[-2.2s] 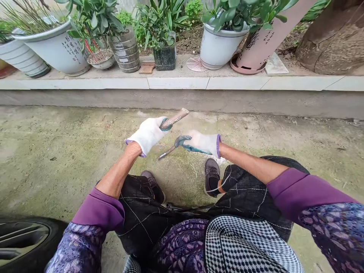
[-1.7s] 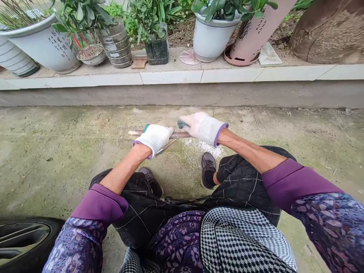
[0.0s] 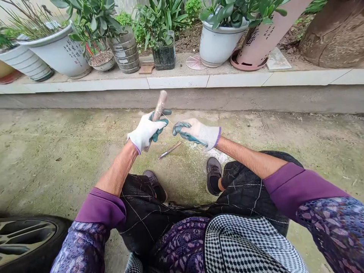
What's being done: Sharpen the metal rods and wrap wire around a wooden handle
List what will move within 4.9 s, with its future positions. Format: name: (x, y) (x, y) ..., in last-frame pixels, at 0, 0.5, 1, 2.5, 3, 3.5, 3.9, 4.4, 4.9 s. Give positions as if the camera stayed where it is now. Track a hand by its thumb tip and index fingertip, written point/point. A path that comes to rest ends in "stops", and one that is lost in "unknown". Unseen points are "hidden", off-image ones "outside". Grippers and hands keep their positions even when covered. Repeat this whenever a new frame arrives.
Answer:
wooden handle: (156, 119) (154, 136) (162, 132) (166, 148) (151, 136) (155, 122) (160, 122) (159, 125) (158, 134)
left hand: (166, 123)/(167, 115) (160, 137)/(162, 137) (166, 132)/(165, 130) (169, 148)/(179, 145) (159, 141)/(162, 137) (169, 128)/(167, 127) (176, 129)/(171, 129) (169, 131)/(170, 126) unknown
right hand: (177, 131)/(176, 135) (188, 123)/(183, 126) (188, 139)/(187, 143) (185, 133)/(182, 137) (204, 119)/(201, 120) (189, 124)/(179, 118) (173, 136)/(171, 134) (180, 135)/(178, 137) (184, 128)/(182, 130)

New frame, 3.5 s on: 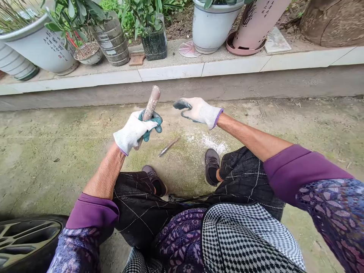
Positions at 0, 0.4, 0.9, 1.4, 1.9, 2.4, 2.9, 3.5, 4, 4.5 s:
wooden handle: (147, 118) (151, 117) (152, 120) (152, 129) (151, 137) (158, 135) (153, 144) (153, 140) (147, 141) (141, 136)
thin wire: hidden hidden hidden (174, 129) (173, 130) (173, 131) (172, 133) (172, 135) (169, 131) (166, 123)
right hand: (183, 117)/(172, 111) (167, 130)/(165, 129) (173, 129)/(172, 131) (178, 121)/(177, 124) (170, 139)/(170, 141) (179, 127)/(175, 132) (167, 141)/(166, 143) (175, 133)/(175, 137) (177, 124)/(177, 128) (176, 119)/(175, 122)

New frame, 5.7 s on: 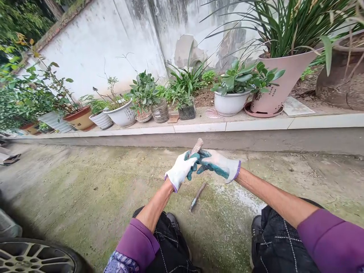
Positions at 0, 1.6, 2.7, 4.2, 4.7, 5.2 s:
wooden handle: (189, 158) hidden (189, 175) (196, 189) (186, 168) (190, 173)
right hand: (197, 162)/(191, 156) (204, 169)/(201, 172) (199, 171)/(197, 175) (204, 184)/(206, 187) (194, 171)/(196, 174) (200, 174)/(201, 176)

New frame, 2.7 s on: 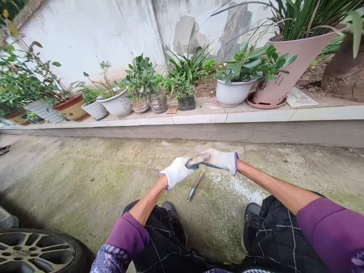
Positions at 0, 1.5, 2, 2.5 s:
wooden handle: (187, 165) (193, 179) (184, 158) (188, 163)
left hand: (194, 168)/(194, 168) (190, 179)/(193, 182) (190, 162)/(191, 161) (184, 165)/(187, 165)
right hand: (198, 161)/(196, 165) (202, 173)/(204, 176) (193, 161)/(195, 164) (198, 164)/(199, 166)

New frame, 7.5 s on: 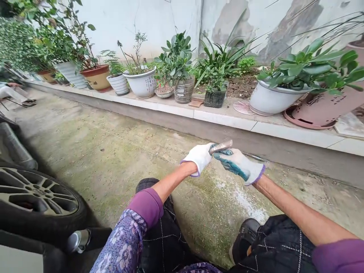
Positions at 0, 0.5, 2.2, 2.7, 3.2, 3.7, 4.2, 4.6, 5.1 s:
wooden handle: (209, 152) (212, 160) (210, 157) (211, 177) (202, 163) (207, 148) (217, 158) (220, 161) (209, 160)
left hand: (213, 153)/(216, 150) (223, 164)/(223, 165) (212, 162)/(211, 162) (209, 179)/(207, 181) (197, 163)/(198, 165) (214, 157)/(217, 155) (211, 158)/(212, 158) (221, 164)/(219, 164) (204, 163)/(206, 163)
right hand: (212, 155)/(219, 156) (221, 156)/(225, 158) (218, 168)/(216, 173) unknown

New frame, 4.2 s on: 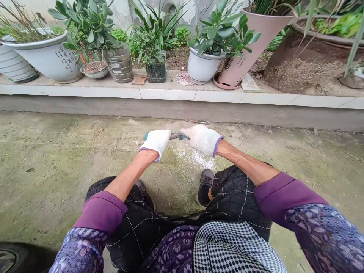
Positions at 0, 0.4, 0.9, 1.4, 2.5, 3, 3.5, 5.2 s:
wooden handle: (169, 136) (171, 138) (163, 141) (172, 145) (166, 133) (170, 143) (169, 140) (169, 132)
left hand: (163, 139)/(166, 138) (173, 141)/(171, 142) (159, 145)/(161, 144) (173, 149)/(173, 150) (168, 138)/(168, 138) (174, 147)/(171, 142) (171, 144)/(171, 145) (172, 137)/(173, 136)
right hand: (182, 139)/(182, 138) (187, 130)/(182, 133) (178, 149)/(177, 151) (180, 143)/(180, 145) unknown

